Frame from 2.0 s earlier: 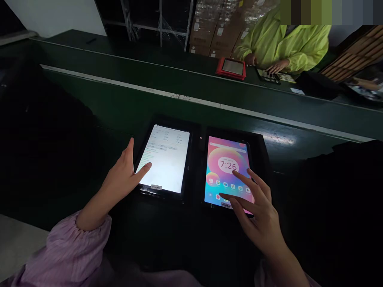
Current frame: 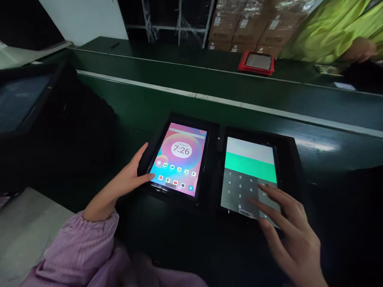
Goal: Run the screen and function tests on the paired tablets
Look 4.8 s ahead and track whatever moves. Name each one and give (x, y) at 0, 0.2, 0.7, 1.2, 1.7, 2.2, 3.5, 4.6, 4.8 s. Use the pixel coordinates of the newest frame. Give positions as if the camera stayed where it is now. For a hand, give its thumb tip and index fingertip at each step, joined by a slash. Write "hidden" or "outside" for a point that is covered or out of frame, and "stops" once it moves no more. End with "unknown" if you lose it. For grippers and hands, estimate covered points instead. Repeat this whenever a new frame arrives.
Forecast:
left hand: (157, 172)/(146, 142) (157, 168)/(146, 142) (155, 137)/(154, 130) (146, 134)/(151, 132) (146, 136)/(153, 133) (145, 134)/(151, 131) (149, 136)/(156, 134) (160, 152)/(156, 131) (163, 153)/(157, 132)
right hand: (258, 213)/(247, 197) (261, 213)/(250, 198) (280, 164)/(266, 167) (277, 165)/(266, 168) (267, 169)/(253, 171) (253, 170)/(241, 168) (231, 146)/(223, 151) (181, 156)/(177, 156) (173, 161)/(169, 157)

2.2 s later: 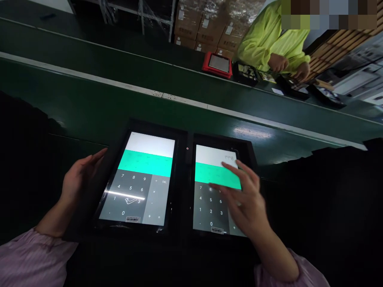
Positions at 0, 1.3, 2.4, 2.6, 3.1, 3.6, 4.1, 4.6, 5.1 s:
left hand: (96, 155)/(106, 150) (103, 158)/(114, 152) (119, 178)/(114, 148) (122, 179)/(116, 148) (116, 167)/(116, 151) (105, 157)/(115, 152) (122, 143)/(127, 139) (131, 151)/(136, 129) (129, 146)/(133, 130)
right hand: (221, 187)/(211, 185) (198, 172)/(191, 173) (145, 185)/(141, 181) (135, 193)/(132, 183) (161, 170)/(164, 180) (162, 172)/(164, 180) (212, 160)/(206, 165) (221, 158)/(211, 157) (210, 163)/(200, 167)

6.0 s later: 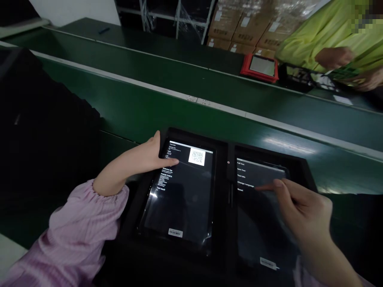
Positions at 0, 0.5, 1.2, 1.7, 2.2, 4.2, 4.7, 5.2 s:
black foam tray with two tablets: outside outside outside outside outside outside (102, 186) (232, 211)
left hand: (178, 160)/(175, 133) (173, 148)/(173, 130) (173, 146)/(168, 128) (172, 150)/(169, 129) (171, 154)/(171, 134) unknown
right hand: (271, 182)/(257, 187) (275, 175)/(260, 180) (276, 179)/(256, 183) (269, 184)/(258, 200) (268, 183)/(253, 187) (309, 229)/(268, 210) unknown

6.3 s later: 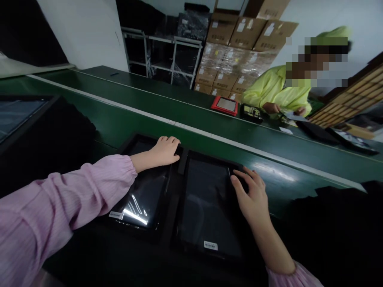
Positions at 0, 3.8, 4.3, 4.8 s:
left hand: (177, 155)/(178, 143) (128, 191)/(119, 160) (138, 202)/(125, 163) (135, 205)/(125, 163)

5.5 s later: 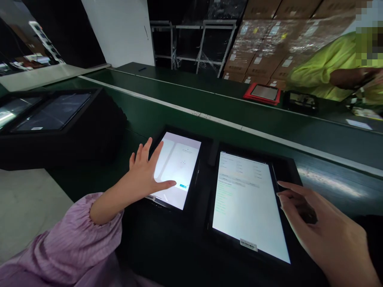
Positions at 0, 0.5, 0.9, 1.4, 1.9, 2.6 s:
left hand: (174, 181)/(160, 142) (167, 174)/(155, 139) (161, 167)/(149, 138) (155, 160)/(149, 138) (168, 170)/(177, 166) (162, 165)/(172, 163)

